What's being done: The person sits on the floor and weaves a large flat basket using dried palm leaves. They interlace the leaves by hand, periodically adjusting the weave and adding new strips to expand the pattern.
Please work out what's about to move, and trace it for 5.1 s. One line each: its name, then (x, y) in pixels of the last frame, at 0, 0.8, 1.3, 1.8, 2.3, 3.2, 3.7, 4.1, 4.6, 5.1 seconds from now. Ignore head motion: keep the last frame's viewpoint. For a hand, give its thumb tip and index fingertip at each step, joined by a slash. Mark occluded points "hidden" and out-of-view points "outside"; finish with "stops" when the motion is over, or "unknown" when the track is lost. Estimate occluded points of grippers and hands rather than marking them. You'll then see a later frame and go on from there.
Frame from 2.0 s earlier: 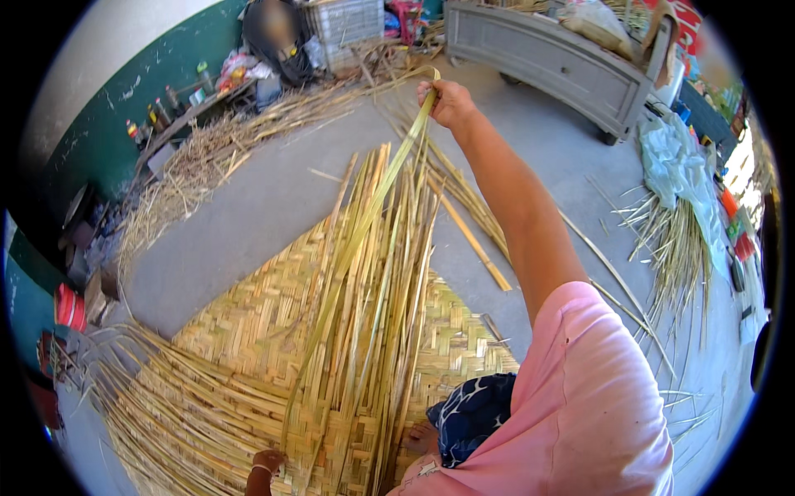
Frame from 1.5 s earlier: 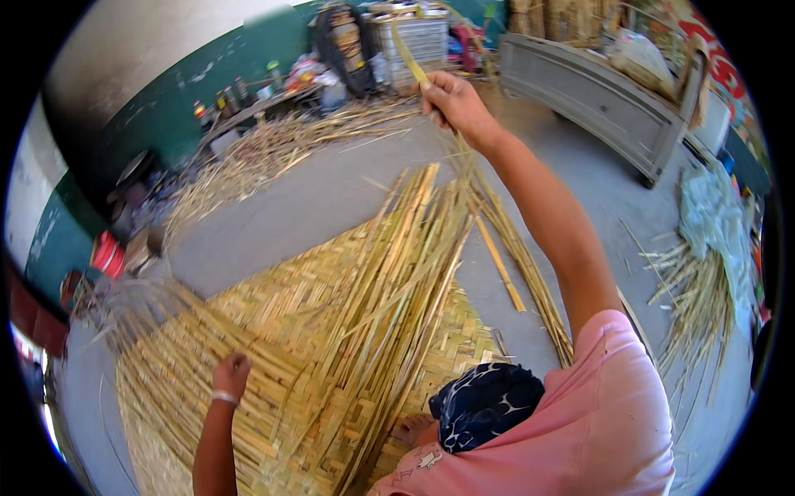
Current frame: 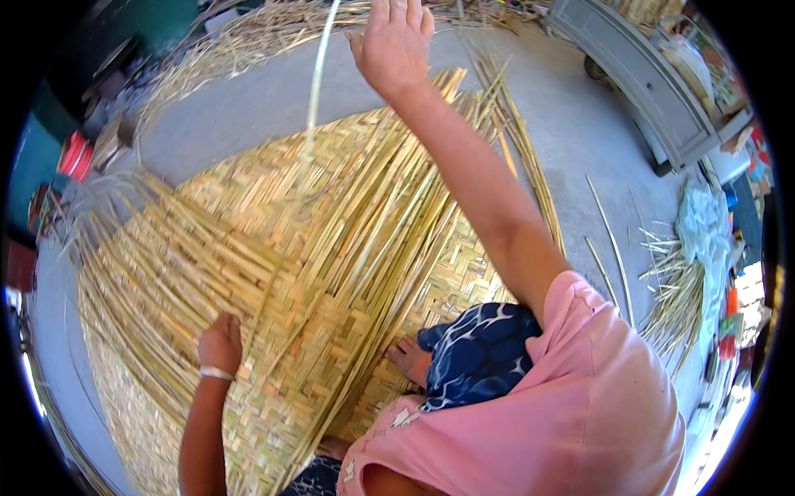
green palm leaf strip: (302, 198) (302, 198) (302, 198) (298, 250) (268, 279) (272, 264) (266, 261) (249, 277) (245, 271) (285, 253)
short narrow palm leaf piece: (319, 68) (322, 286) (370, 325) (327, 362) stops
left hand: (234, 320)/(231, 324) (380, 398)/(378, 395) (346, 388)/(340, 382) (269, 325)/(264, 322) (242, 329)/(238, 329) (243, 307)/(247, 309) (248, 309)/(251, 309) (234, 316)/(239, 308) (253, 315)/(261, 312) (244, 325)/(227, 327)
right hand: (356, 30)/(368, 8) (313, 262)/(305, 268) (407, 283)/(404, 285) (385, 337)/(404, 355) (273, 273)/(281, 273) (267, 268)/(274, 267) (241, 260)/(248, 268) (225, 264)/(229, 282) (239, 253)/(241, 254) (294, 233)/(300, 235)

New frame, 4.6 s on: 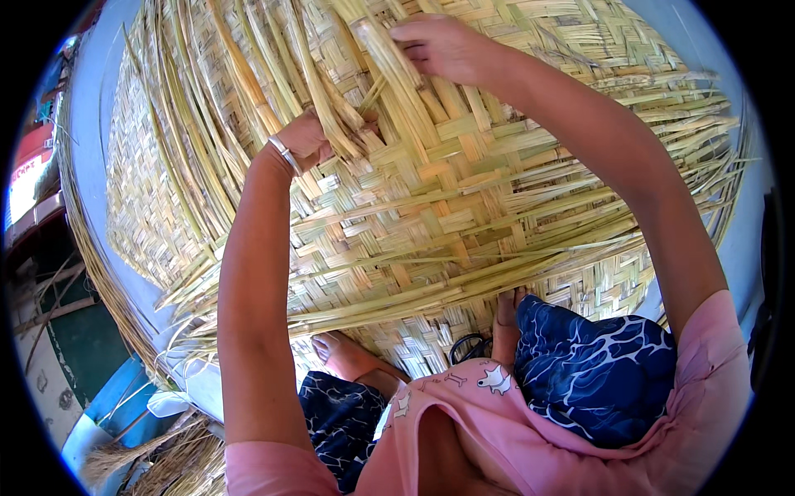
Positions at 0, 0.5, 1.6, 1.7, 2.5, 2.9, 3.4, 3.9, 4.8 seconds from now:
green palm leaf strip: (397, 64) (477, 81) (591, 89) (593, 87) (591, 80) (591, 80) (591, 80) (591, 80) hidden
left hand: (353, 118)/(365, 116) (334, 127)/(304, 118) (480, 121)/(483, 102) (485, 115)/(486, 94) (460, 93)/(457, 92) (455, 108)/(450, 89) (464, 131)/(465, 106) (449, 208)/(450, 180) (399, 231)/(391, 215)
right hand: (391, 30)/(390, 33) (493, 60)/(494, 66) (661, 70)/(656, 71) (664, 67)/(657, 67) (459, 67)/(459, 71) (557, 85)/(563, 79) (627, 70)/(637, 64) (606, 105)/(603, 89) (578, 182)/(550, 174)

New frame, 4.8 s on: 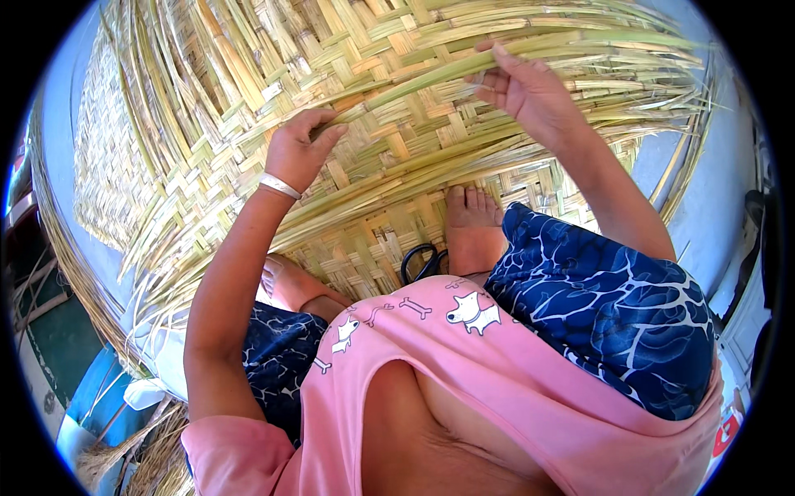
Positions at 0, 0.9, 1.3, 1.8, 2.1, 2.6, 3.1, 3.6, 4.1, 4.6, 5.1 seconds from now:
short narrow palm leaf piece: hidden hidden hidden hidden hidden hidden hidden (457, 121) (501, 87) (443, 45) (426, 33)
long pale green palm leaf strip: (416, 84) (417, 74) (422, 47) (304, 31) (237, 37) (298, 62) outside stops
left hand: (338, 129)/(331, 118) (326, 109)/(302, 127) (304, 116)/(285, 134) (103, 124)/(84, 149) (66, 143)/(49, 153) (269, 99)/(266, 86) (354, 78)/(351, 77) (423, 138)/(414, 123) (450, 139)/(450, 142) (431, 41)/(425, 21) (371, 62)/(363, 66)
right hand: (506, 51)/(479, 51) (474, 93)/(458, 117) (518, 20)/(497, 19) (555, 28)/(547, 27) (563, 28)/(555, 27) outside outside/(440, 9) (492, 105)/(479, 128) (567, 53)/(542, 52) (530, 58)/(514, 45) (524, 37)/(516, 13)

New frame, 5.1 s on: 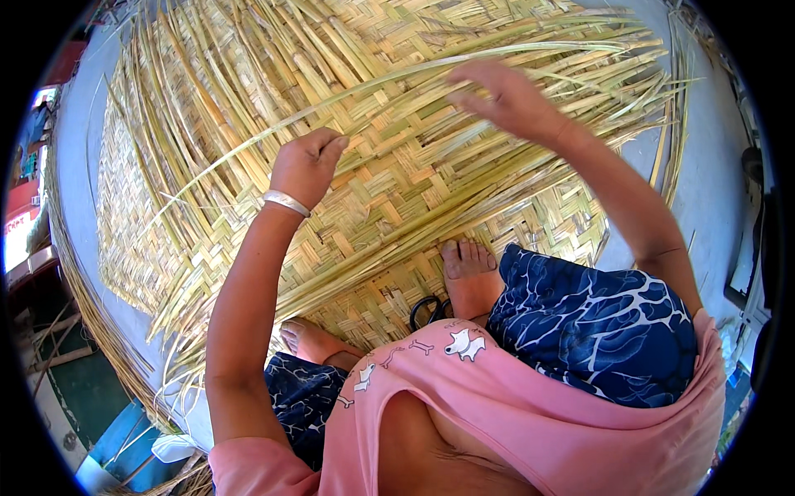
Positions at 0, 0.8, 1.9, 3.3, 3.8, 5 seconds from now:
long pale green palm leaf strip: (342, 95) (342, 95) (391, 89) (294, 75) (297, 82) (287, 69)
left hand: (342, 140)/(339, 142) (339, 109)/(335, 90) (364, 123)/(369, 141) (266, 97)/(266, 96) (270, 90)/(277, 87) (281, 85)/(294, 80)
right hand: (459, 98)/(453, 77) (450, 73)/(452, 79) (474, 34)/(480, 43) (328, 56)/(337, 55) (310, 47)/(317, 53) (268, 48)/(270, 62)

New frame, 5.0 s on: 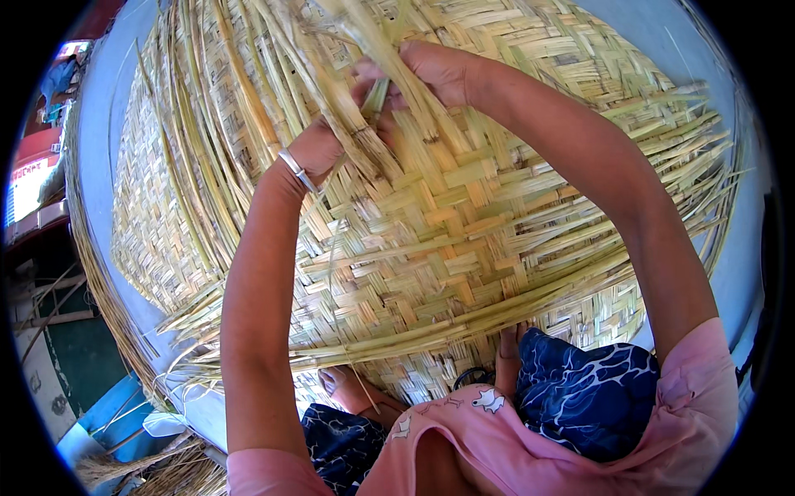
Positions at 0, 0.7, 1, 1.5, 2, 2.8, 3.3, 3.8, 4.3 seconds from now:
long pale green palm leaf strip: (376, 97) (463, 110) (471, 104) (417, 129) (425, 137) (386, 181) (388, 184) (391, 192) (328, 215)
left hand: (374, 125)/(386, 118) (352, 160)/(348, 169) (347, 177)/(338, 188) (295, 219)/(288, 229) (310, 209)/(298, 230) (331, 215)/(320, 231) (382, 215)/(354, 186) (409, 210)/(380, 182) (257, 305)/(254, 293)
right hand: (361, 67)/(358, 85) (509, 87)/(495, 87) (519, 85)/(507, 79) (468, 96)/(460, 94) (532, 81)/(527, 87) (443, 145)/(467, 135) (446, 146)/(465, 136) (446, 147)/(451, 133) (466, 172)/(448, 162)

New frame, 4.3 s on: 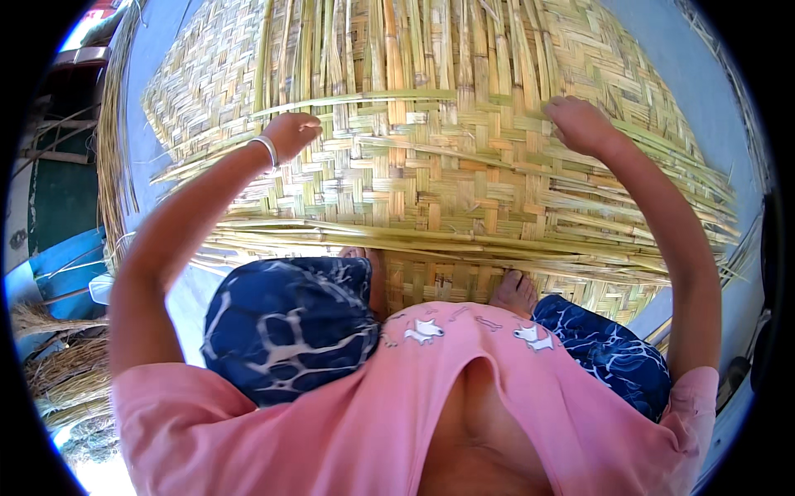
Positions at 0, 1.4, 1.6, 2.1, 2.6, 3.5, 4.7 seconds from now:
long pale green palm leaf strip: (435, 94) (426, 88) (443, 92) (445, 91) (433, 93) (399, 90) (405, 104)
left hand: (317, 129)/(316, 122) outside (387, 43)/(395, 38) (428, 44)/(411, 46) (422, 53)/(415, 60) (383, 76)/(384, 66) (392, 102)/(380, 102)
right hand: (560, 126)/(551, 113) (441, 99)/(447, 98) (445, 91)/(457, 97) (443, 93)/(457, 102) (438, 99)/(444, 98) (438, 95)/(439, 95) (453, 123)/(442, 110)

